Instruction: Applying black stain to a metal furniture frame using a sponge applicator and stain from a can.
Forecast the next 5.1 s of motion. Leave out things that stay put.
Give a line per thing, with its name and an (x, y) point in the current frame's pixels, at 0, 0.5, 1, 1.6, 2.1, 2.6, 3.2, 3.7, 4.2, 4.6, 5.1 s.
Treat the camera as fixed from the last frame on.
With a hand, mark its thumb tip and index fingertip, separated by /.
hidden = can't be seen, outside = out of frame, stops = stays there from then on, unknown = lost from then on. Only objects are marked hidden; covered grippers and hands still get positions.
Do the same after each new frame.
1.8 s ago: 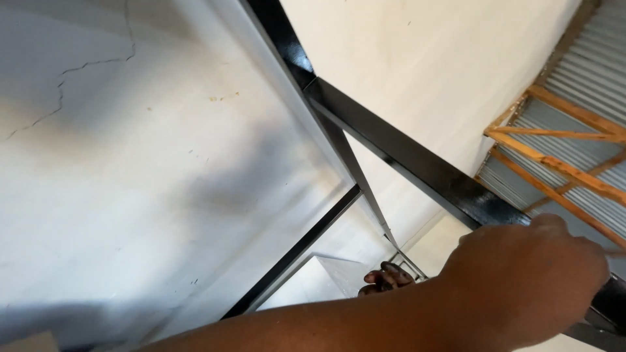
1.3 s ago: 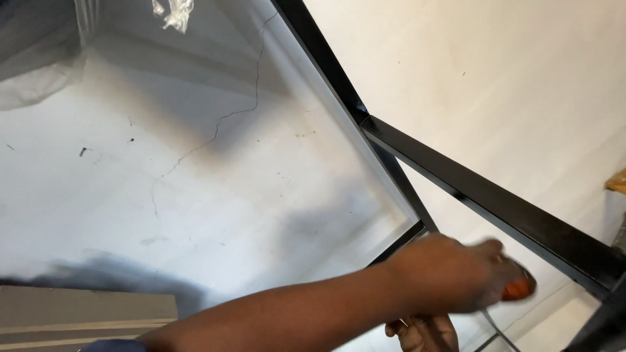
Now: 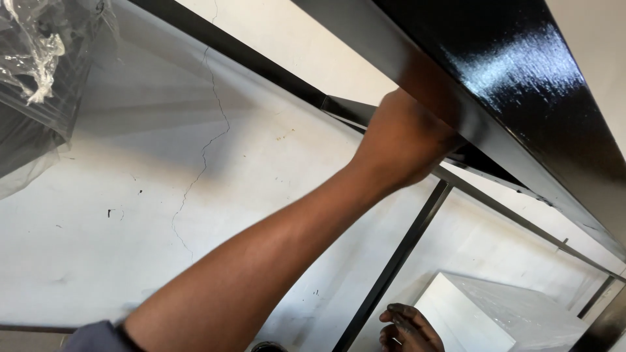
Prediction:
orange sponge applicator with black-stained tip: hidden (460, 183) (335, 158) (278, 250) (252, 237) (302, 119) (213, 40) outside outside outside (246, 80)
left hand: (473, 147)/(455, 148) (453, 196)/(459, 162) (335, 167)/(330, 153) (277, 270)/(277, 244) (205, 275)/(223, 259) (197, 226)/(212, 206) (169, 75)/(176, 61) outside outside outside (79, 77)/(114, 58)
right hand: (397, 322)/(390, 309) (377, 318)/(371, 314) (379, 330)/(366, 320) (299, 252)/(278, 251) (253, 238)/(250, 230) (305, 117)/(306, 112) (205, 37)/(213, 38) outside outside outside (244, 88)/(252, 85)

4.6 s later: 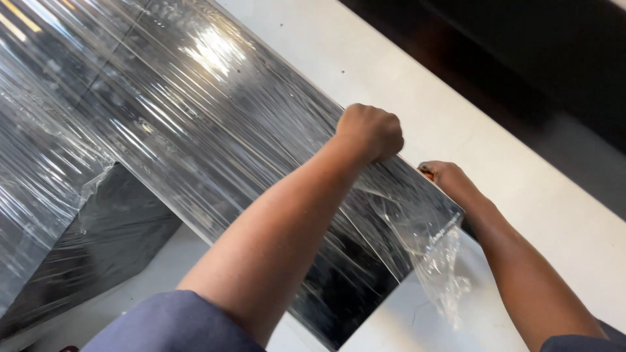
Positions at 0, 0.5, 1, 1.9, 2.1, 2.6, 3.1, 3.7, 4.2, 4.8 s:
orange sponge applicator with black-stained tip: (426, 173) (509, 271) outside outside outside outside outside outside outside outside
left hand: (377, 145)/(381, 146) (516, 320)/(537, 309) outside outside outside outside outside outside outside outside
right hand: (413, 179)/(416, 174) (505, 277)/(514, 276) outside outside outside outside outside outside outside outside

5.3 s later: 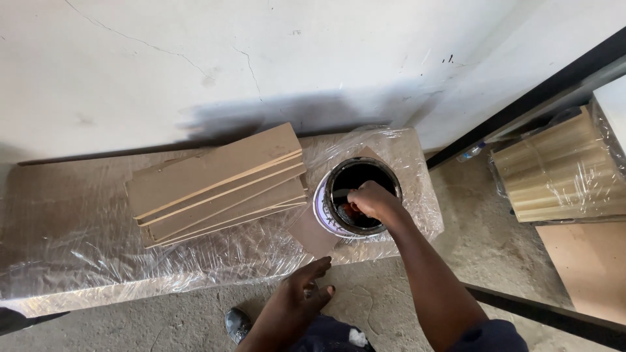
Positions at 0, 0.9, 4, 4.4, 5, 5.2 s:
orange sponge applicator with black-stained tip: (353, 209) (350, 208) hidden outside hidden outside

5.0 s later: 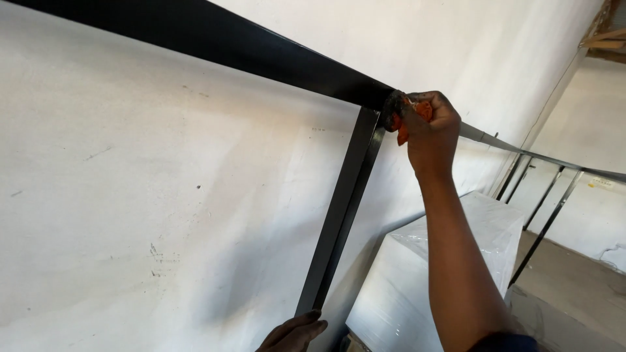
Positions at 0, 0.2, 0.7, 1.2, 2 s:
orange sponge applicator with black-stained tip: (404, 113) (366, 219) (372, 177) (367, 125) (361, 116)
left hand: outside/(328, 326) outside/(327, 327) outside/(318, 331) outside outside
right hand: (402, 106)/(408, 117) (363, 224)/(365, 221) (377, 189)/(366, 164) (381, 157)/(367, 161) (364, 127)/(372, 138)

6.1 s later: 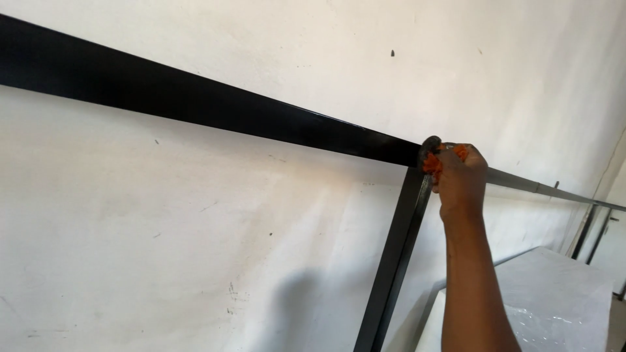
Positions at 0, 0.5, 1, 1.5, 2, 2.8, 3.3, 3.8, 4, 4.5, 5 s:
orange sponge applicator with black-stained tip: (436, 157) (278, 107) outside outside outside outside outside outside outside outside outside
right hand: (440, 153)/(442, 155) (282, 108)/(283, 108) outside outside outside outside outside outside outside outside outside

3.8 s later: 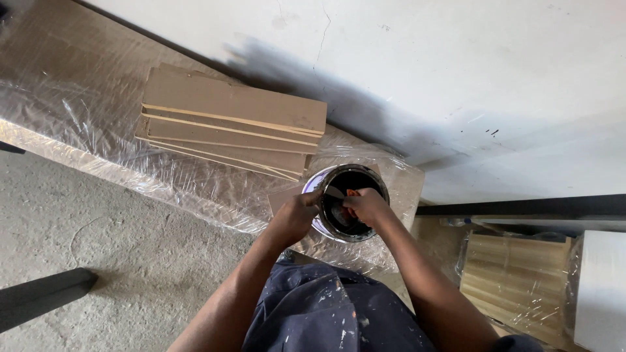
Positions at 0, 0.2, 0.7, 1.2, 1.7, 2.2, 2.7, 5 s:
orange sponge applicator with black-stained tip: (346, 205) (340, 211) (343, 194) (342, 201) (340, 209) (345, 213) (341, 212) outside
right hand: (339, 198)/(346, 207) (330, 207)/(339, 215) (340, 196)/(348, 192) (345, 196)/(346, 201) (337, 196)/(340, 204) (344, 196)/(350, 202) (336, 196)/(343, 208) outside

